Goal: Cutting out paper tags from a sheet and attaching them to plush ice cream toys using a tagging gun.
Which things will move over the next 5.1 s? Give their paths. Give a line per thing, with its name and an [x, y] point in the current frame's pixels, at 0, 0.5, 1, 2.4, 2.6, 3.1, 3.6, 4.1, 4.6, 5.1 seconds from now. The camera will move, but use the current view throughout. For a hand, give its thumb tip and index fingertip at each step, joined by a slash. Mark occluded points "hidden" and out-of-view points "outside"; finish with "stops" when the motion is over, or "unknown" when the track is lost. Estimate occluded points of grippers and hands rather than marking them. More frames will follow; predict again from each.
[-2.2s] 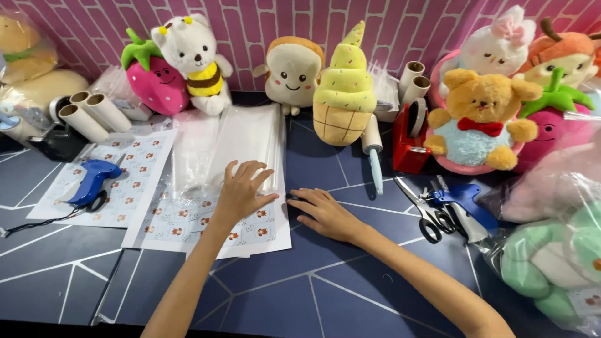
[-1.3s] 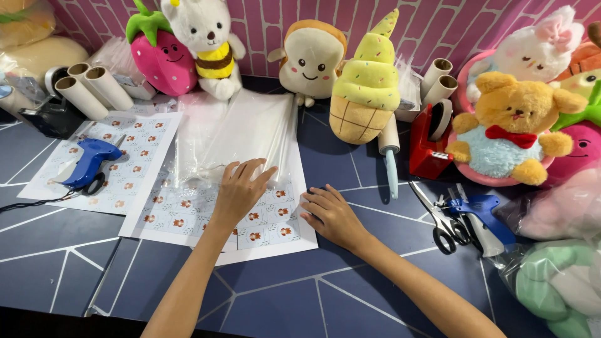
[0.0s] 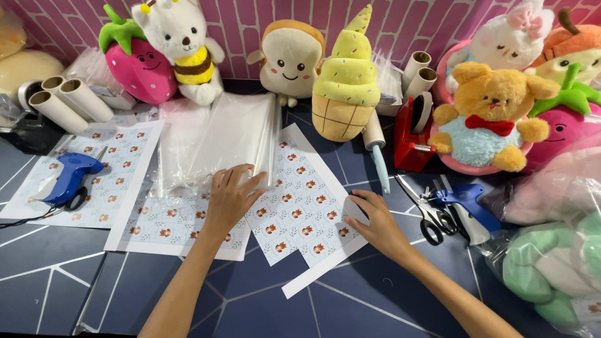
printed fox tag sheet: [298, 202] [303, 204] [307, 199] [313, 109] [317, 114] [312, 103] [291, 108] [287, 125] [269, 116] [267, 95]
left hand: [263, 191]/[266, 173] [263, 191]/[267, 173] [265, 191]/[268, 174] [253, 158]/[249, 152] [260, 161]/[255, 155] [322, 173]/[319, 164] [329, 158]/[333, 165] [314, 167]/[315, 174] [310, 160]/[317, 170] [314, 149]/[314, 180]
right hand: [347, 219]/[350, 199] [359, 199]/[355, 180] [348, 192]/[341, 170] [376, 178]/[383, 160] [372, 166]/[370, 153] [355, 155]/[355, 144] [371, 185]/[365, 170] [442, 212]/[432, 205] [442, 224]/[449, 215] [434, 232]/[443, 228]

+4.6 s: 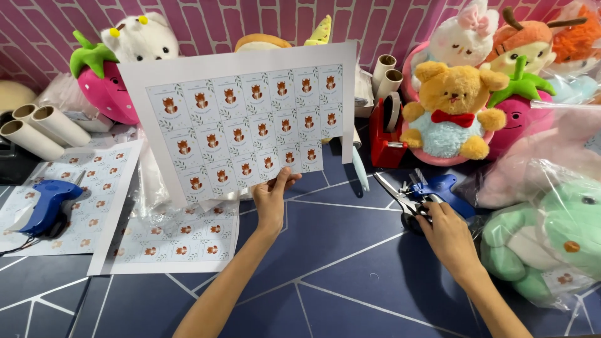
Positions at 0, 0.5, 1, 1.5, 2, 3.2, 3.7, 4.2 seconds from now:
printed fox tag sheet: [246, 127] [241, 107] [241, 102] [250, 102] [254, 107] stops
black-handled scissors: [405, 204] [404, 207] [371, 223] [318, 183] [317, 175] stops
left hand: [288, 166]/[296, 175] [290, 155]/[294, 185] [293, 148]/[292, 184] [299, 152]/[299, 183] [299, 155]/[304, 163] [300, 155]/[306, 170] stops
right hand: [421, 216]/[426, 207] [414, 224]/[423, 220] [369, 244]/[367, 234] [305, 203]/[313, 191] [308, 198]/[311, 189] stops

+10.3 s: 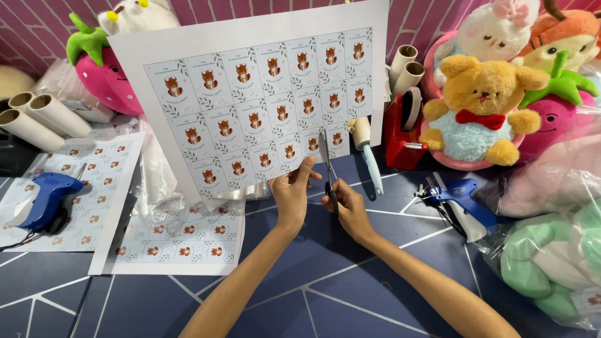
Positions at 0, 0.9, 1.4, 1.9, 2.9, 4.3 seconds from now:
printed fox tag sheet: [261, 105] [276, 113] [276, 113] [275, 113] [273, 113] [239, 69]
black-handled scissors: [329, 171] [337, 170] [336, 171] [336, 171] [335, 170] [463, 139]
left hand: [313, 159]/[318, 176] [322, 167]/[326, 184] [322, 166]/[324, 178] [322, 166]/[323, 175] [321, 167]/[322, 175] [277, 147]/[275, 144]
right hand: [318, 195]/[327, 200] [325, 193]/[332, 197] [324, 193]/[333, 197] [325, 192]/[334, 198] [323, 192]/[334, 198] [433, 154]/[418, 156]

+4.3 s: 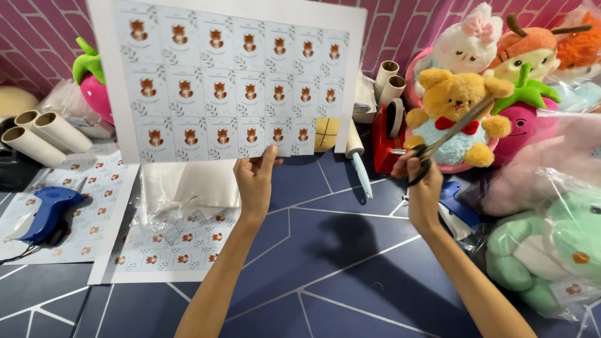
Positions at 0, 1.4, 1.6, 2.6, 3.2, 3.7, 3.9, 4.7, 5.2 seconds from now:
printed fox tag sheet: [235, 84] [336, 111] [330, 113] [322, 117] [326, 117] stops
black-handled scissors: [439, 143] [409, 137] [402, 141] [348, 210] [338, 196] stops
left hand: [271, 155]/[269, 153] [309, 170]/[300, 163] [304, 167]/[299, 163] [306, 168]/[302, 165] [312, 172]/[308, 162] [315, 172]/[310, 164] stops
right hand: [413, 156]/[401, 160] [378, 132]/[389, 142] [371, 135]/[385, 139] [357, 219]/[353, 241] [342, 208]/[329, 221] [342, 209]/[326, 217] stops

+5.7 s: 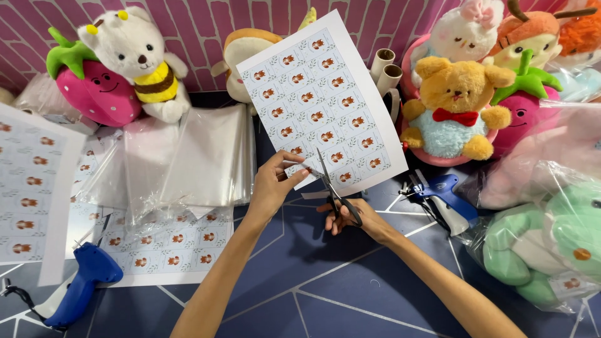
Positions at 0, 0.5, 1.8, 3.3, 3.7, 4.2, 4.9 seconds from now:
right hand: [339, 205]/[323, 214] [338, 206]/[323, 214] [337, 206]/[320, 212] [333, 208]/[328, 219] [332, 208]/[333, 223] stops

